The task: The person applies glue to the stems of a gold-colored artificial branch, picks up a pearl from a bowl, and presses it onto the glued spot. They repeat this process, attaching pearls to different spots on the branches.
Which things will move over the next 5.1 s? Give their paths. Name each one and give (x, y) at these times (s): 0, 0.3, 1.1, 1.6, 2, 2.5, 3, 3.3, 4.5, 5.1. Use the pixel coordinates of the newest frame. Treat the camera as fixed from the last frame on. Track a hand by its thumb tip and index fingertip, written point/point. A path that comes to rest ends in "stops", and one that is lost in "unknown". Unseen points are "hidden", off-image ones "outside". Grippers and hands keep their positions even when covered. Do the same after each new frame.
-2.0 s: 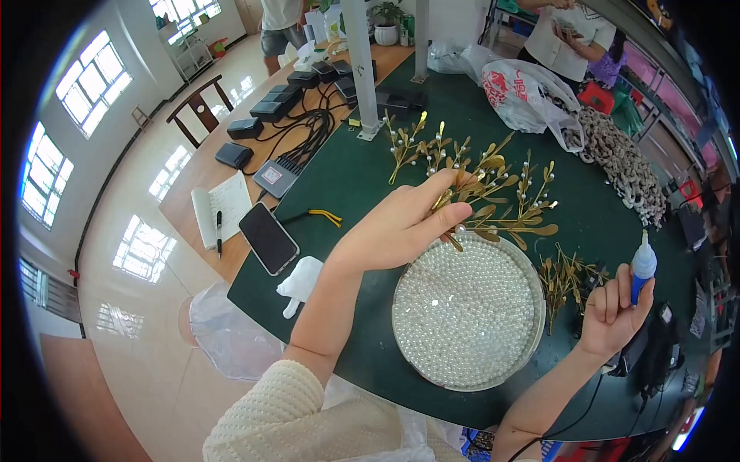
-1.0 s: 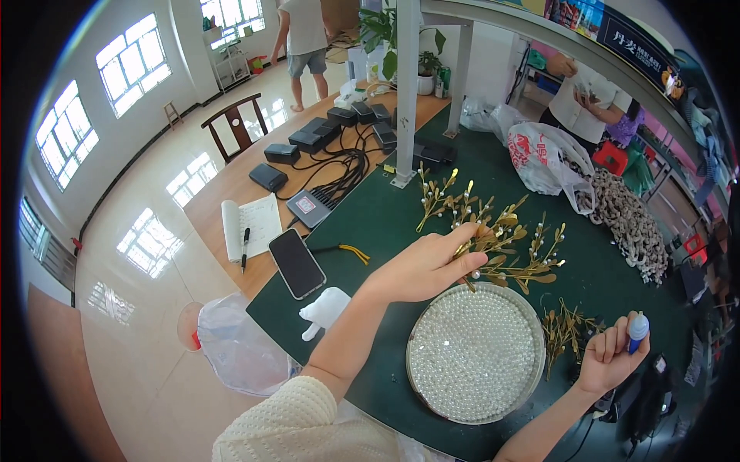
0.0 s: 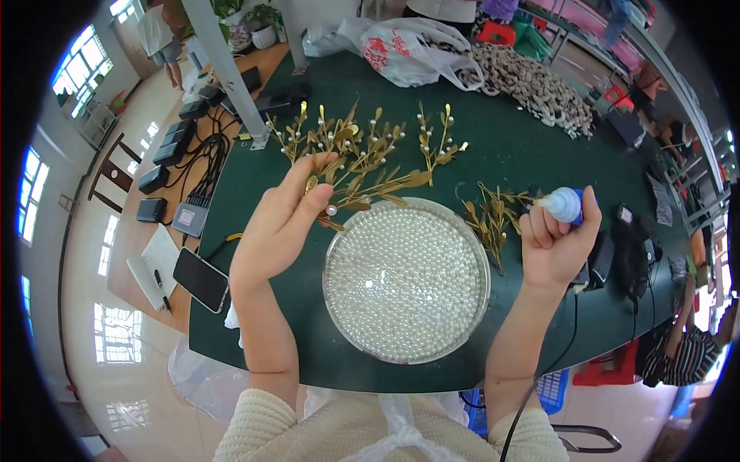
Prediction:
gold leafy artificial branch: (345, 185) (357, 195) (364, 207) (365, 209) (364, 196) (363, 202) (347, 192) (352, 201) stops
blue glue bottle: (565, 206) (548, 222) (533, 232) (546, 225) (552, 219) (564, 240) (553, 241) (517, 271) (497, 279) (498, 281)
left hand: (333, 182)/(333, 166) (341, 190)/(344, 176) (349, 205)/(349, 174) (347, 211)/(348, 175) (348, 208)/(342, 167) (347, 221)/(340, 170) (333, 216)/(324, 165) (346, 235)/(333, 176) (346, 231)/(336, 170) (352, 234)/(340, 172)
right hand: (589, 191)/(571, 229) (570, 203)/(553, 221) (555, 224)/(544, 215) (576, 207)/(545, 217) (581, 207)/(553, 222) (596, 235)/(566, 238) (573, 237)/(550, 234) (509, 261)/(514, 270) (469, 269)/(492, 277) (472, 270)/(494, 275)

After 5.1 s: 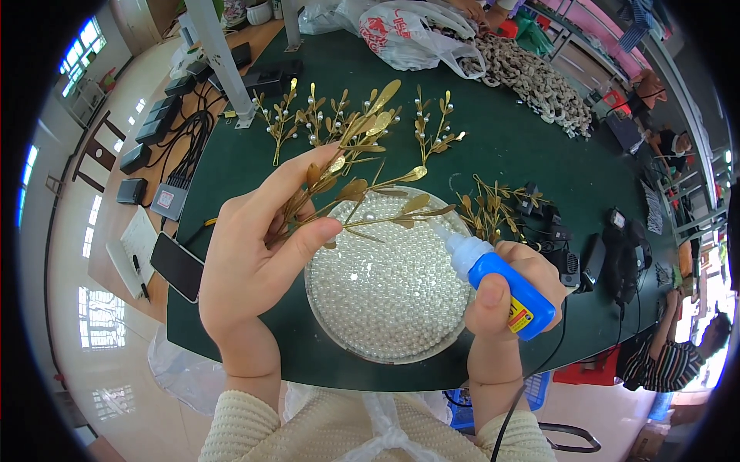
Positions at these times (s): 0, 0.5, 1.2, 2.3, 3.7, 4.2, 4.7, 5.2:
gold leafy artificial branch: (342, 187) (343, 186) (348, 186) (340, 188) (309, 178) (321, 183) (318, 186) (323, 184)
blue glue bottle: (501, 285) (504, 287) (502, 288) (511, 287) (515, 277) stops
left hand: (339, 226)/(328, 152) (340, 227)/(329, 153) (343, 230)/(331, 152) (337, 231)/(325, 155) (270, 203)/(273, 139) (287, 210)/(285, 138) (288, 213)/(285, 141) (300, 212)/(293, 143)
right hand: (474, 272)/(496, 278) (477, 273)/(499, 279) (475, 271)/(496, 279) (489, 274)/(503, 279) (534, 292)/(550, 283) (454, 241)/(455, 240) stops

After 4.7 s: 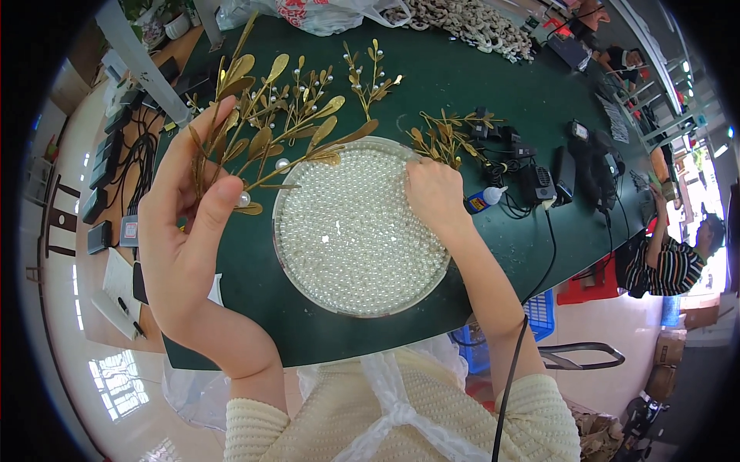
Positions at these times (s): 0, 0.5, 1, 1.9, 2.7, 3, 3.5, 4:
gold leafy artificial branch: (257, 140) (262, 137) (259, 134) (275, 126) (271, 129) (270, 120) (278, 101) (252, 110)
white pearl bead: hidden hidden hidden (420, 108) (412, 110) (415, 107) (422, 97) (465, 89)
left hand: (232, 171)/(219, 109) (244, 168)/(227, 110) (243, 166)/(228, 111) (273, 156)/(249, 103) (269, 160)/(246, 104) (274, 154)/(244, 98) (277, 143)/(240, 90) (247, 140)/(218, 94)
right hand: (417, 179)/(417, 178) (416, 182)/(415, 181) (412, 173)/(418, 167) (429, 112)/(410, 95) (422, 113)/(405, 99) (426, 107)/(403, 101) (438, 90)/(414, 100) (457, 95)/(468, 89)

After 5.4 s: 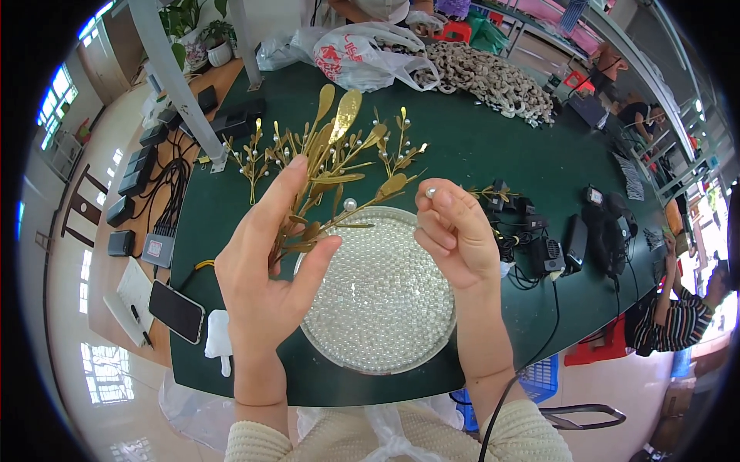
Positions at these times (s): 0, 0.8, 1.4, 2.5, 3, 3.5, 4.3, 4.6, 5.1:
gold leafy artificial branch: (325, 191) (343, 201) (345, 200) (318, 201) (320, 203) (317, 199) (324, 204) (316, 206) (306, 212)
white pearl bead: (430, 193) (428, 202) (428, 201) hidden hidden hidden (415, 203) (413, 212) (401, 233)
left hand: (330, 239)/(294, 171) (347, 251)/(317, 179) (348, 250)/(318, 178) (316, 239)/(278, 176) (317, 244)/(279, 179) (315, 244)/(271, 180) (334, 239)/(300, 170) (329, 242)/(293, 180) (316, 248)/(281, 196)
right hand: (443, 193)/(423, 189) (445, 192)/(423, 208) (438, 194)/(429, 206) (411, 196)/(401, 200) (412, 202)/(401, 203) unknown

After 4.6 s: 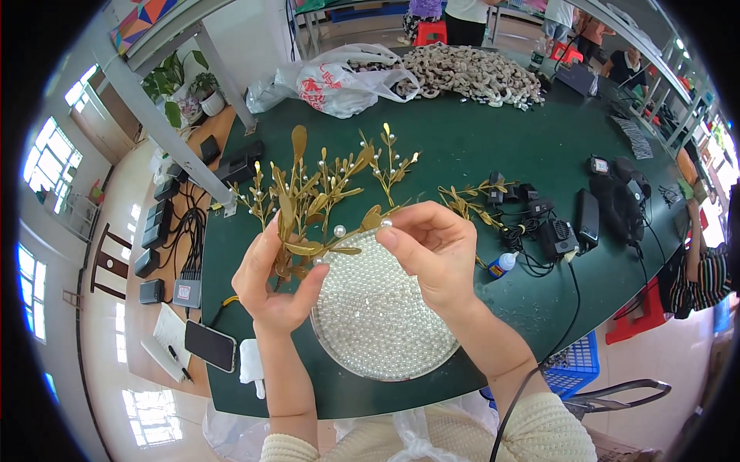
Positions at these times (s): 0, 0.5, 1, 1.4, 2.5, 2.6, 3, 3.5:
gold leafy artificial branch: (304, 234) (299, 241) (296, 251) (290, 250) (287, 253) (290, 256) stops
white pearl bead: (386, 224) (377, 245) (371, 261) (355, 269) (363, 269) stops
left hand: (323, 263)/(279, 217) (314, 270)/(275, 231) (310, 273)/(262, 233) (307, 275)/(251, 230) (310, 277)/(245, 234) (310, 280)/(240, 241) (313, 275)/(252, 239) (313, 280)/(255, 241)
right hand: (383, 240)/(388, 225) (375, 258)/(386, 248) (370, 275)/(384, 262) (364, 281)/(374, 266) (366, 283)/(374, 259) (371, 281)/(378, 261) stops

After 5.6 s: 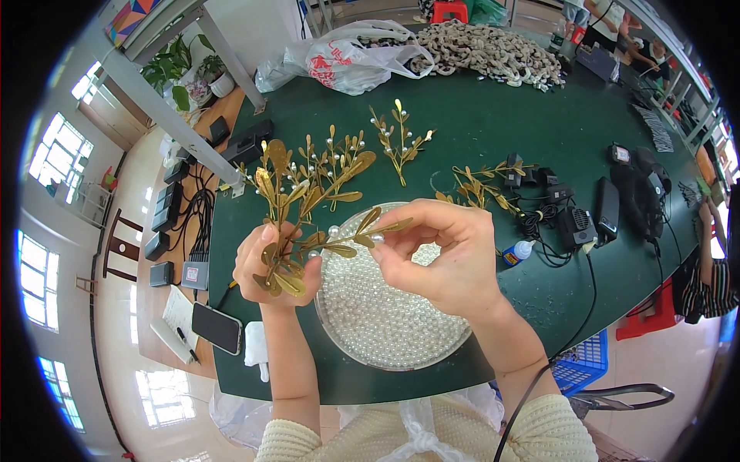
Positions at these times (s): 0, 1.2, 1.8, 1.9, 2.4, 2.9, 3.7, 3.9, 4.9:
gold leafy artificial branch: (299, 230) (298, 236) (315, 240) (313, 250) (330, 240) (299, 234) (301, 231) (300, 231) (296, 223)
left hand: (319, 253)/(267, 222) (293, 254)/(266, 205) (323, 260)/(304, 208) (323, 264)/(305, 212) (334, 261)/(311, 209) (304, 267)/(267, 207) (300, 271)/(267, 195) (283, 249)/(267, 186) (273, 219)/(271, 190)
right hand: (382, 254)/(381, 230) (420, 239)/(417, 217) (481, 255)/(451, 223) (595, 318)/(512, 201) (540, 320)/(523, 244) (412, 232)/(407, 209) (407, 243)/(411, 236) (406, 246)/(415, 240) (417, 231)/(416, 220)

